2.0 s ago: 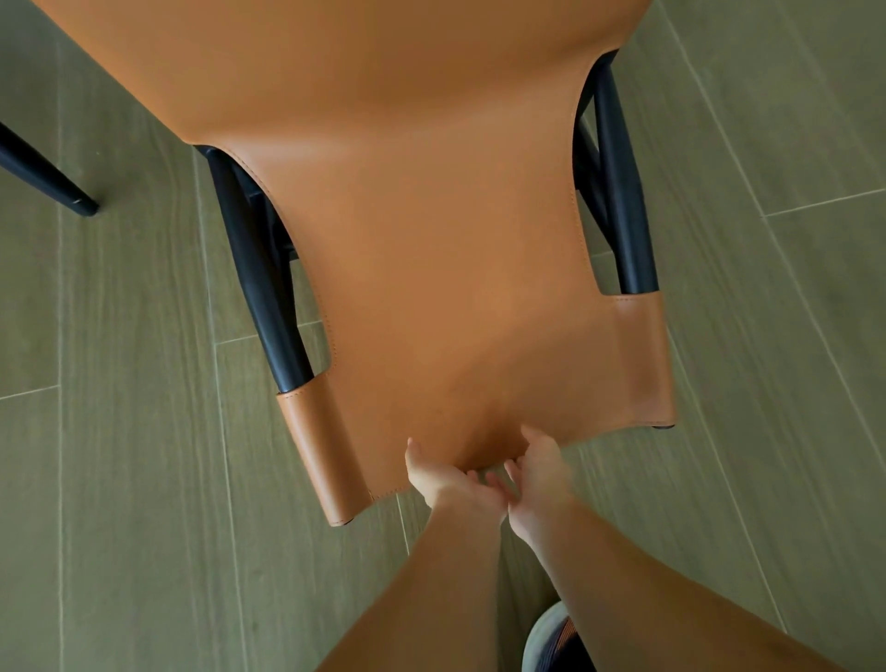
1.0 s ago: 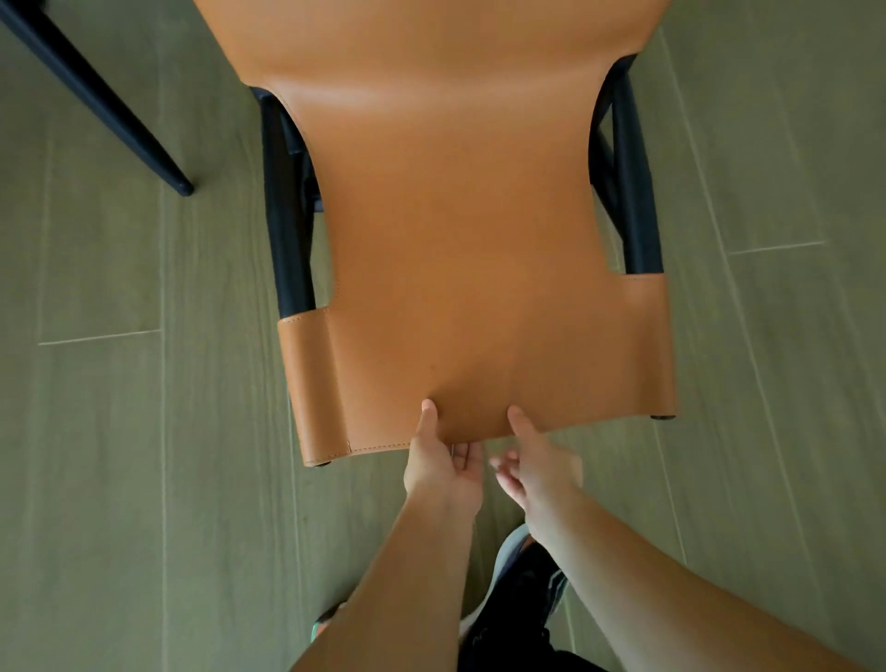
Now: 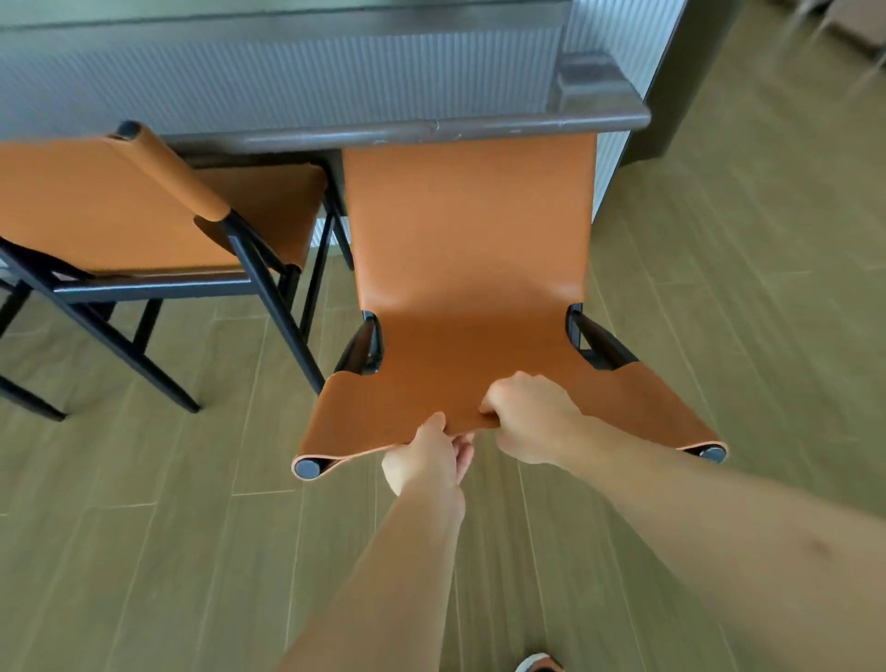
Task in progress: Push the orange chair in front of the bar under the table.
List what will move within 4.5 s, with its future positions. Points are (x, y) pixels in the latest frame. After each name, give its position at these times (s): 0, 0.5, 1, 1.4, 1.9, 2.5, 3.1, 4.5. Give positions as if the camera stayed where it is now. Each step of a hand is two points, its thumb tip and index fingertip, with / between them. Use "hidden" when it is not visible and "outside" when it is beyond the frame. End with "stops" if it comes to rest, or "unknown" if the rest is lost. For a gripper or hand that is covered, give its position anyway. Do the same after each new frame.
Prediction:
orange leather chair with black legs: (478, 312) (474, 296) (476, 295) (471, 293) (469, 275) (473, 273) (467, 277) (468, 283)
left hand: (441, 419)/(442, 426) (444, 363)/(455, 338) (465, 321)/(467, 338) (467, 300)/(457, 322) (452, 212)/(462, 223) (448, 171)/(455, 177) (443, 164)/(450, 173) (402, 129)/(393, 143)
right hand: (515, 417)/(499, 433) (519, 336)/(493, 355) (529, 313)/(513, 333) (522, 289)/(504, 312) (493, 215)/(483, 223) (475, 167)/(471, 174) (476, 171)/(474, 179) (518, 111)/(526, 116)

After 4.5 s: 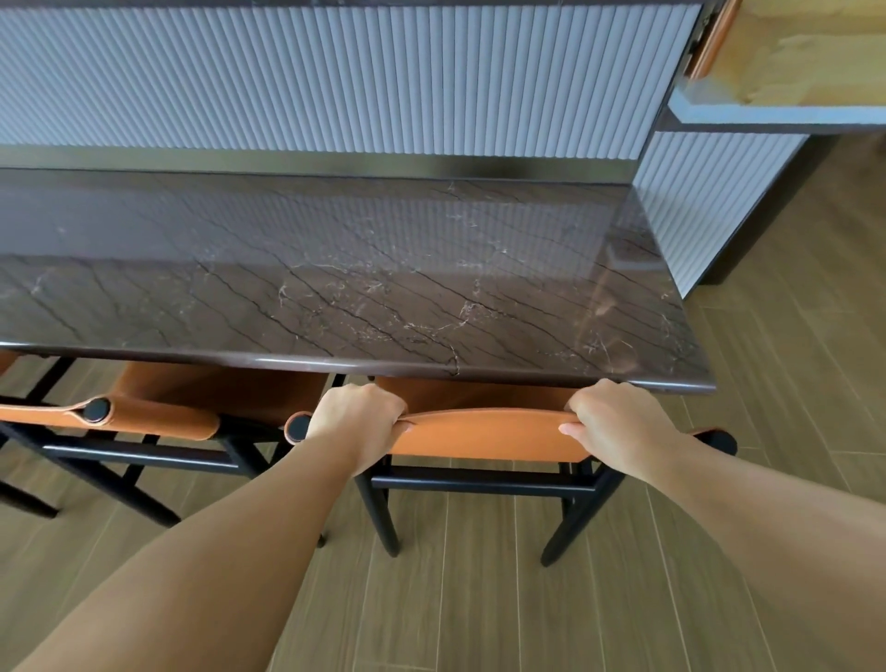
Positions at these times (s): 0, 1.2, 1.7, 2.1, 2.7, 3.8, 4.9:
orange leather chair with black legs: (166, 430) (166, 430) (166, 430) (171, 418) (192, 423) (194, 421) (231, 419)
left hand: (412, 411)/(402, 411) (330, 421)/(331, 405) (170, 441)/(198, 394) (4, 419)/(42, 383) outside/(10, 392) outside outside
right hand: (550, 412)/(561, 406) (310, 424)/(316, 380) (199, 458)/(214, 400) (45, 429)/(38, 376) (62, 420)/(50, 408) outside outside

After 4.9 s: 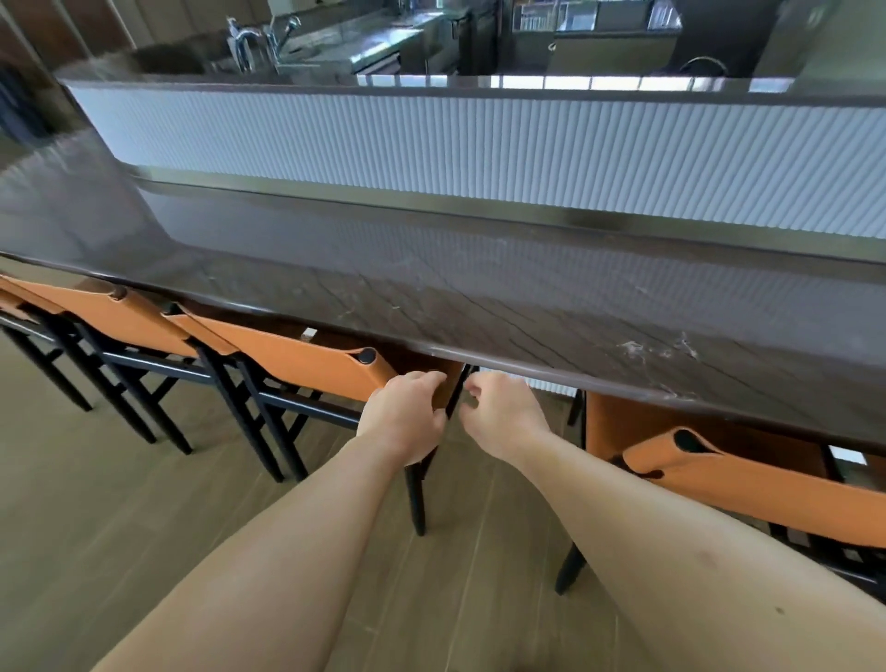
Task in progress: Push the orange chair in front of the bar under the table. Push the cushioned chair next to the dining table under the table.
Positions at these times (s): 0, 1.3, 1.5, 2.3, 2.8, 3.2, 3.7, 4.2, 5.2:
orange leather chair with black legs: (312, 381) (256, 333) (266, 340) (282, 340) (359, 345) hidden hidden hidden hidden
left hand: (443, 402)/(444, 363) (306, 336)/(321, 339) (319, 340)/(334, 346) (355, 354)/(358, 358) (604, 392)/(611, 402) outside unknown
right hand: (461, 399)/(461, 387) (360, 356)/(357, 357) (378, 362)/(374, 363) (388, 364)/(390, 367) (639, 433)/(628, 447) outside unknown

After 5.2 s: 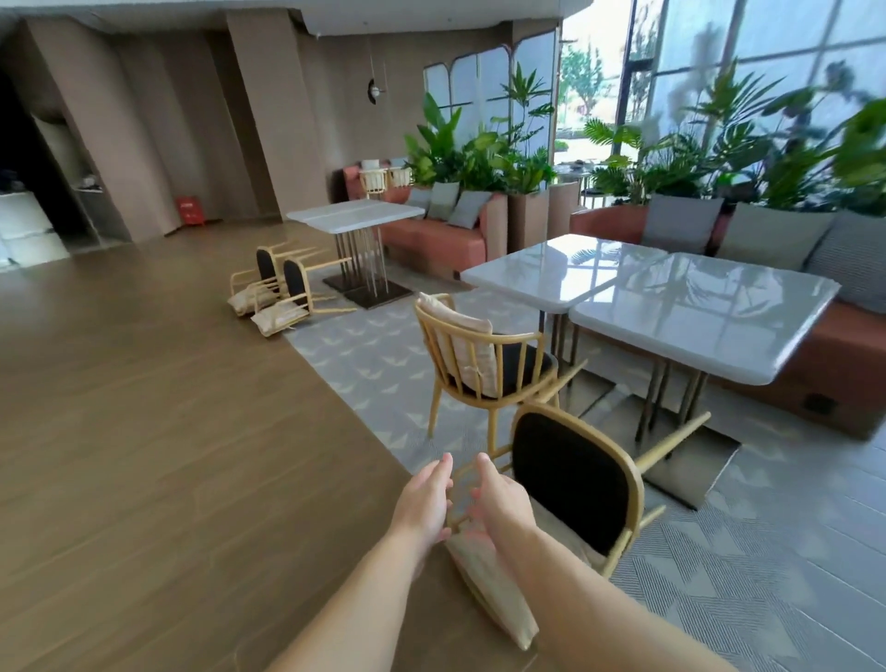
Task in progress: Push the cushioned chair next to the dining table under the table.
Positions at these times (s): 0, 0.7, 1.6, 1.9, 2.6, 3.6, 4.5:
left hand: (444, 452)/(448, 454) (451, 368)/(458, 375) (494, 444)/(496, 447) (486, 541)/(490, 538) (476, 587)/(478, 589) (471, 598)/(486, 592) (480, 574)/(493, 568)
right hand: (484, 453)/(478, 475) (469, 374)/(465, 390) (518, 443)/(510, 455) (500, 531)/(498, 538) (483, 600)/(481, 601) (489, 603)/(497, 597) (487, 591)/(499, 577)

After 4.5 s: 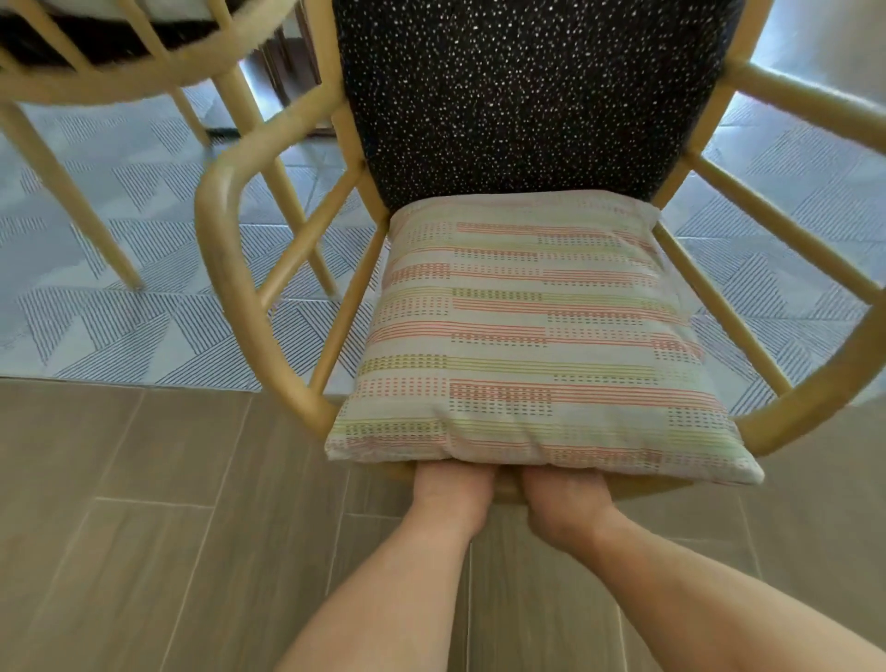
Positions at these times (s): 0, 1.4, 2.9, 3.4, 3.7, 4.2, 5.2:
wooden armchair with striped cushion: (533, 222) outside outside outside outside outside hidden
left hand: (489, 460)/(494, 424) outside outside outside outside outside unknown

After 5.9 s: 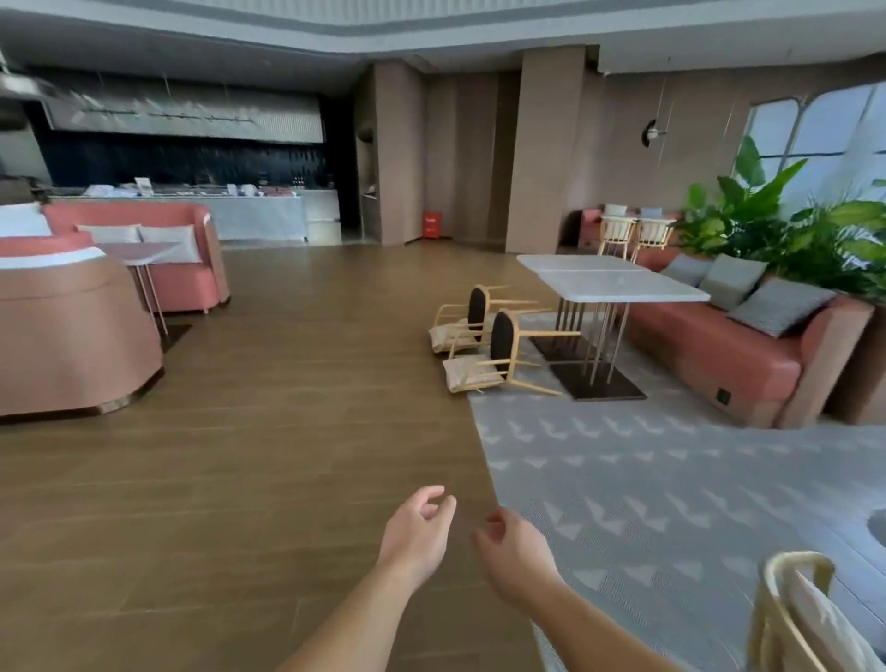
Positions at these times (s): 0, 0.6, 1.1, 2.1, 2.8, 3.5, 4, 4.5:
left hand: (451, 495)/(449, 486) (430, 334)/(430, 334) (408, 281)/(411, 285) (395, 259)/(397, 262) (404, 252)/(406, 256) (455, 262)/(457, 265) (448, 338)/(449, 338) (442, 376)/(450, 378)
right hand: (479, 526)/(482, 518) (449, 333)/(451, 341) (427, 274)/(423, 284) (410, 261)/(407, 268) (415, 259)/(412, 264) (459, 267)/(457, 271) (456, 335)/(453, 338) (443, 377)/(449, 381)

